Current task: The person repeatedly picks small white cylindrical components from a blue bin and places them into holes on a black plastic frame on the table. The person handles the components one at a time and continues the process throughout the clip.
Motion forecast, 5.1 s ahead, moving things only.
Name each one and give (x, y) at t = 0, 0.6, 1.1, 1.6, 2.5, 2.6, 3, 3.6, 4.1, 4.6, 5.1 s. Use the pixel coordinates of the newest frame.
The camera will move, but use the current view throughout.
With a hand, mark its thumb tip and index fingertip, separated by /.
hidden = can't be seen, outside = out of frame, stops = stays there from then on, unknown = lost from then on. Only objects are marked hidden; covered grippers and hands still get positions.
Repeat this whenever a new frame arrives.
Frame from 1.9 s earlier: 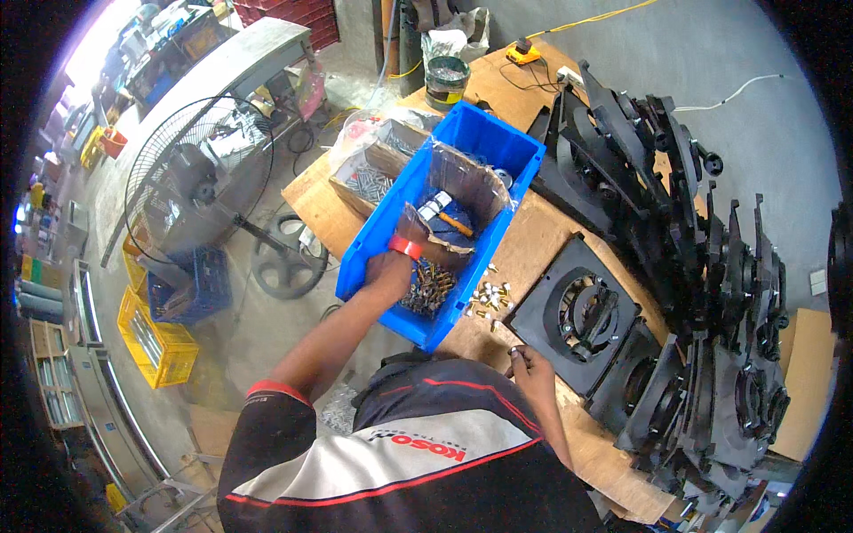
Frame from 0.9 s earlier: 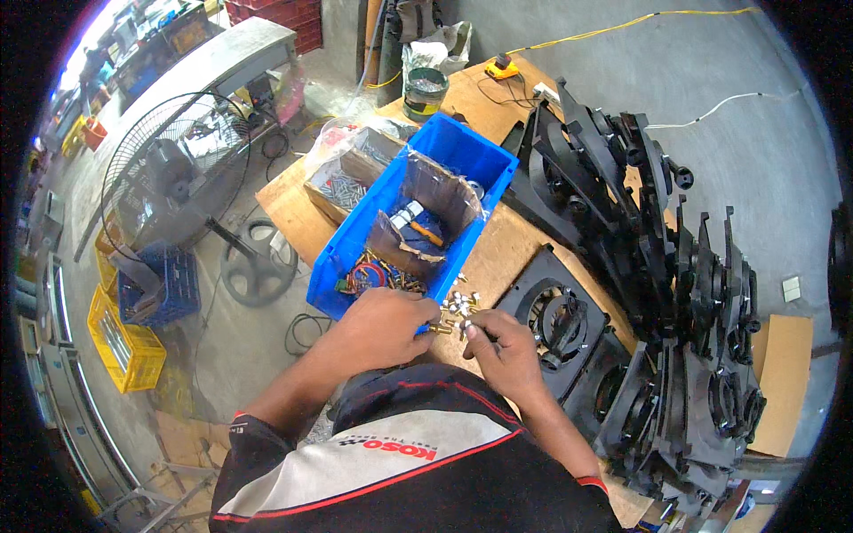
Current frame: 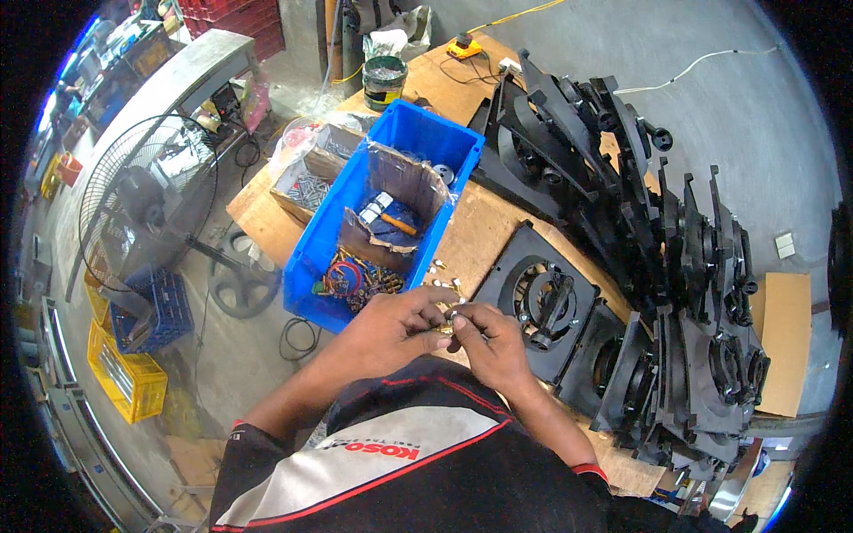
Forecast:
brass hose barb fitting: (446, 326) (459, 312) (455, 327) (456, 317) (465, 320) (464, 320) (472, 331) (466, 331) (469, 319) (464, 332) (463, 339)
small roll of white thread seal tape: (456, 314) (464, 325) (471, 336) (469, 331) hidden hidden hidden hidden hidden (485, 318) (478, 345)
left hand: (446, 339)/(453, 305) (458, 335)/(455, 313) (453, 332)/(451, 322) (455, 322)/(450, 309) (457, 327)/(456, 318) (456, 337)/(459, 328) (459, 343)/(464, 328) (458, 341)/(465, 319) (464, 331)/(466, 308) (454, 320)/(459, 351) (457, 348)/(457, 355)
right hand: (457, 321)/(454, 318) (460, 336)/(459, 303) (463, 345)/(461, 307) (459, 335)/(458, 314) (466, 326)/(465, 325) (467, 326)/(463, 329) (471, 339)/(467, 332) (470, 345)/(475, 326) (470, 334)/(468, 317) (465, 344)/(464, 320) (468, 351)/(465, 325)

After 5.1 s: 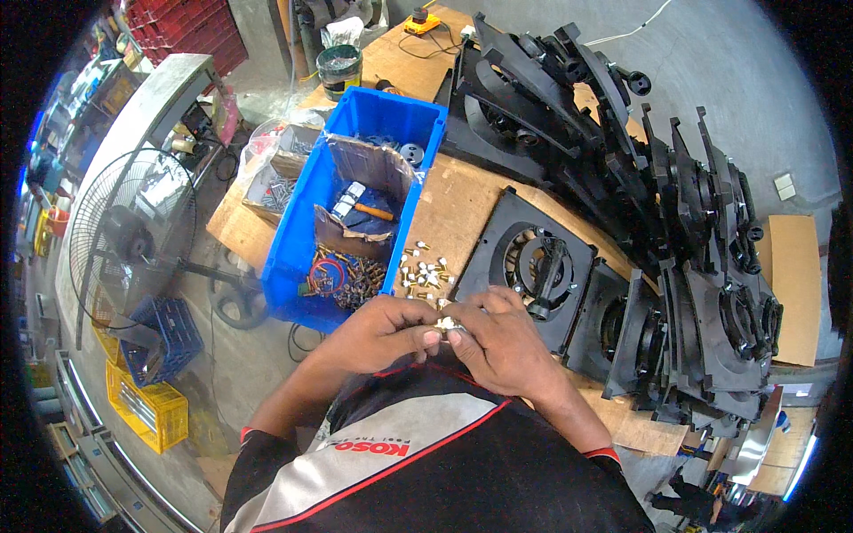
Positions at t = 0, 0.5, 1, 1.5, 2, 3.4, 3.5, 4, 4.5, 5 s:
brass hose barb fitting: (444, 324) (442, 302) (449, 312) (448, 315) (447, 310) (444, 328) (446, 329) (437, 346) (450, 315) (453, 312)
small roll of white thread seal tape: (460, 329) (462, 319) (464, 321) (467, 322) (470, 325) (474, 308) (476, 309) (463, 313) hidden hidden
left hand: (438, 335)/(441, 341) (443, 314)/(432, 303) (447, 321)/(439, 310) (446, 323)/(444, 331) (443, 320)/(435, 304) (435, 318)/(442, 339) (435, 325)/(438, 347) (426, 343)/(426, 367) (444, 320)/(444, 325) (450, 322)/(456, 295)
right hand: (450, 337)/(444, 309) (459, 330)/(459, 302) (455, 320)/(455, 305) (454, 328)/(456, 301) (466, 335)/(463, 308) (449, 342)/(452, 321) (446, 345)/(451, 324) (438, 363)/(443, 332) (452, 329)/(455, 313) (463, 322)/(467, 314)

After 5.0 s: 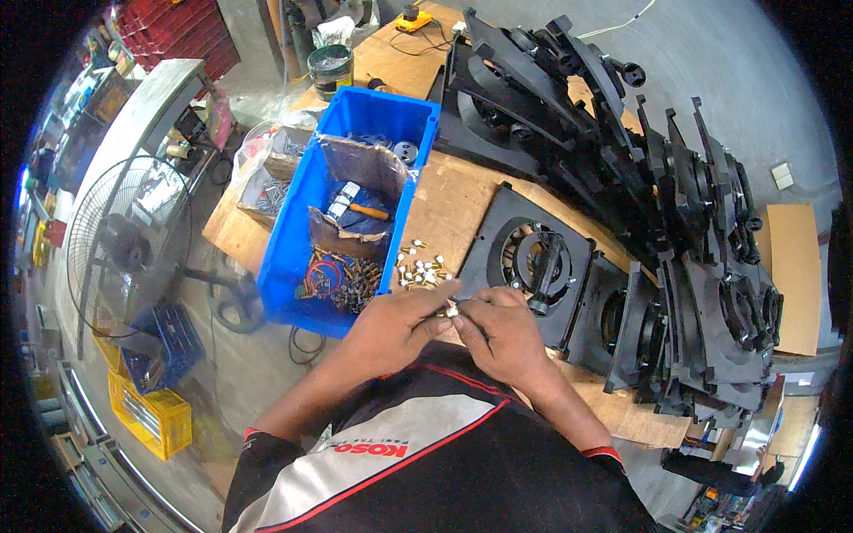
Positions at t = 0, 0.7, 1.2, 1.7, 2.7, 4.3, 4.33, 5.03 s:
brass hose barb fitting: (450, 310) (444, 328) (484, 232) hidden hidden hidden hidden hidden
small roll of white thread seal tape: hidden hidden hidden (514, 372) hidden (571, 389) (572, 391) (575, 404)
left hand: (448, 320)/(453, 293) (444, 340)/(440, 324) (486, 254)/(481, 240) (405, 280)/(402, 272) (302, 272)/(297, 271) (551, 401)/(542, 364) (554, 402)/(543, 366) (551, 403)/(551, 384)
right hand: (461, 320)/(464, 311) (453, 338)/(455, 334) (521, 370)/(525, 362) (514, 376)/(510, 370) (522, 362)/(518, 358) (582, 394)/(557, 368) (583, 399)/(557, 369) (557, 418)/(566, 384)

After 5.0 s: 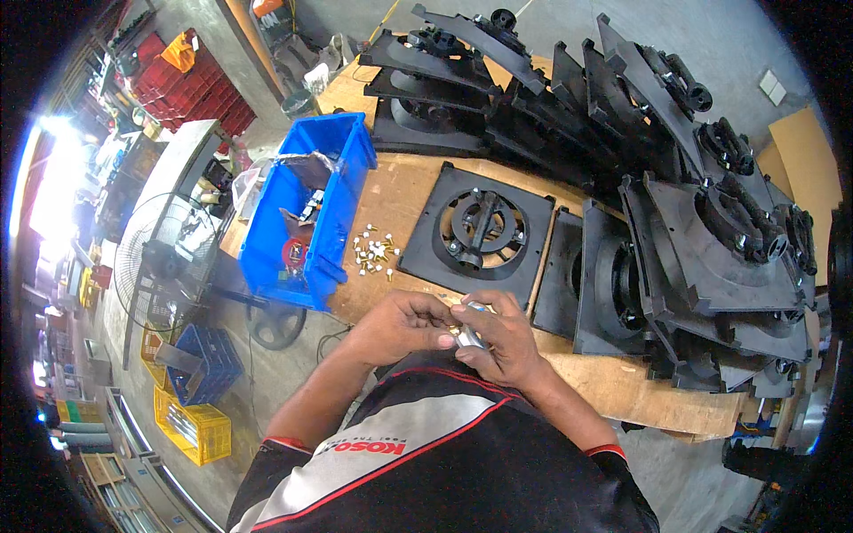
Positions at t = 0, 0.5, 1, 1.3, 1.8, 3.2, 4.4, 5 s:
small roll of white thread seal tape: (471, 337) (469, 329) (478, 326) (484, 324) (473, 309) (472, 322) hidden hidden
brass hose barb fitting: (454, 330) (448, 320) (448, 306) (453, 310) hidden (452, 296) (450, 323) (457, 323)
left hand: (450, 340)/(453, 322) (448, 330)/(447, 314) (448, 314)/(443, 300) (451, 322)/(449, 308) (446, 335)/(454, 307) (448, 304)/(453, 284) (454, 335)/(448, 316) (446, 320)/(443, 331)
right hand: (450, 354)/(449, 310) (451, 337)/(449, 303) (458, 323)/(454, 309) (455, 322)/(454, 313) (451, 344)/(453, 323) (455, 321)/(457, 299) (457, 331)/(450, 333) (463, 329)/(458, 318)

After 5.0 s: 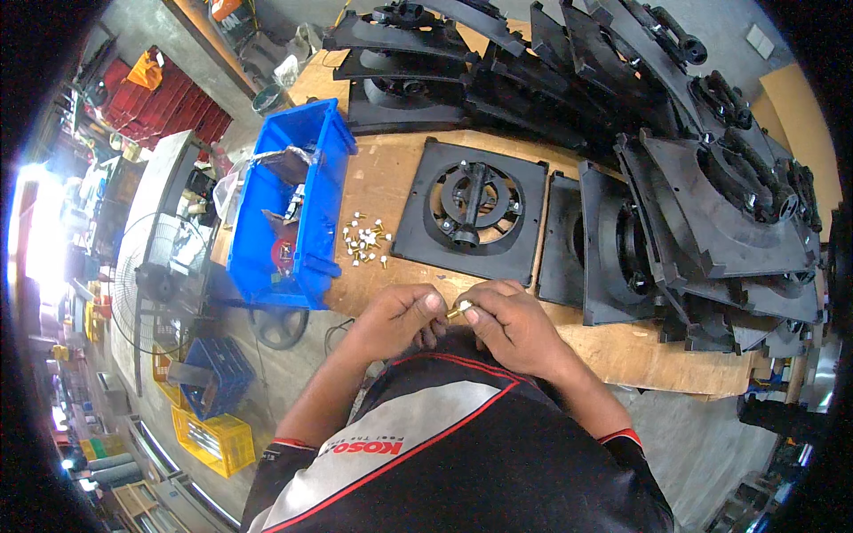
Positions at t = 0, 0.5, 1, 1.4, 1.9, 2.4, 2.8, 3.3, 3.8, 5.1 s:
small roll of white thread seal tape: hidden (473, 310) (471, 304) (475, 296) (480, 285) (480, 284) (479, 282) (485, 278) hidden hidden
brass hose barb fitting: (458, 309) (458, 298) (453, 292) (453, 285) (448, 298) (455, 293) (454, 306) (451, 311) (448, 296) hidden
left hand: (446, 307)/(445, 319) (447, 305)/(448, 301) (451, 305)/(443, 289) (449, 301)/(439, 286) (438, 303)/(435, 296) (448, 302)/(443, 290) (440, 300)/(444, 314) (437, 308)/(439, 318) (446, 308)/(435, 295) (439, 300)/(434, 300)
right hand: (466, 317)/(459, 305) (466, 314)/(464, 297) (470, 311)/(470, 305) (464, 303)/(466, 300) (461, 313)/(463, 305) (460, 303)/(463, 295) (456, 321)/(461, 301) (453, 326)/(457, 298) (453, 309)/(453, 296) (448, 312)/(452, 302)

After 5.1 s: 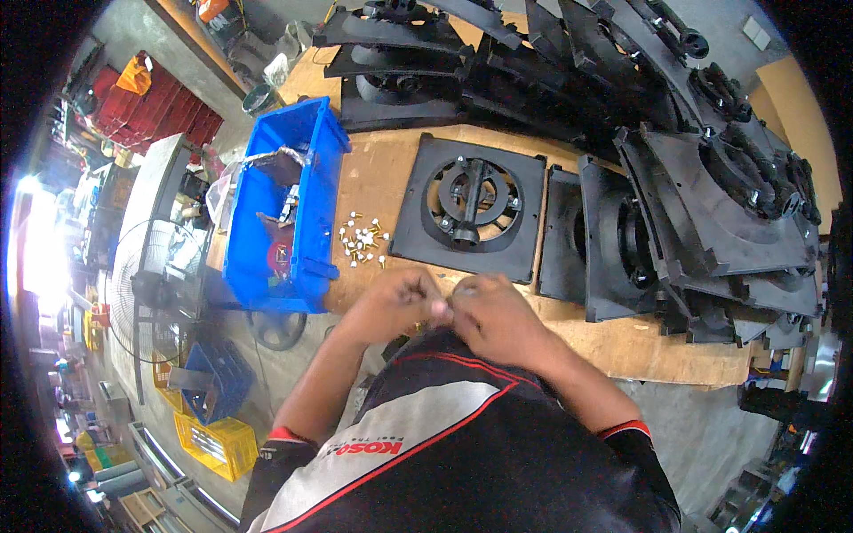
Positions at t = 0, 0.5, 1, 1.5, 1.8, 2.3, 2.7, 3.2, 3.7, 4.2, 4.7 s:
small roll of white thread seal tape: hidden (474, 290) (479, 301) (445, 307) (433, 286) (430, 251) (459, 270) (427, 267) (412, 254) (420, 246) (406, 246)
brass hose barb fitting: hidden (433, 320) (431, 299) (415, 238) (408, 208) (398, 168) hidden hidden hidden hidden hidden
brass hose barb fitting: hidden hidden hidden hidden hidden hidden hidden hidden (399, 265) (395, 275) (376, 260)
left hand: (440, 303)/(435, 302) (427, 330)/(427, 315) (438, 283)/(444, 280) (436, 314)/(434, 309) (422, 279)/(413, 276) (396, 164)/(383, 161) (391, 196)/(391, 198) (385, 197)/(382, 206) (391, 275)/(397, 247) (388, 289)/(392, 264) (373, 268)/(372, 249)
right hand: (450, 314)/(453, 304) (473, 294)/(475, 298) (477, 295)/(465, 297) (447, 304)/(440, 313) (428, 287)/(433, 299) (427, 261)/(437, 270) (457, 277)/(460, 282) (426, 273)/(433, 276) (411, 268)/(411, 260) (409, 279)/(404, 263) (395, 271)/(400, 260)

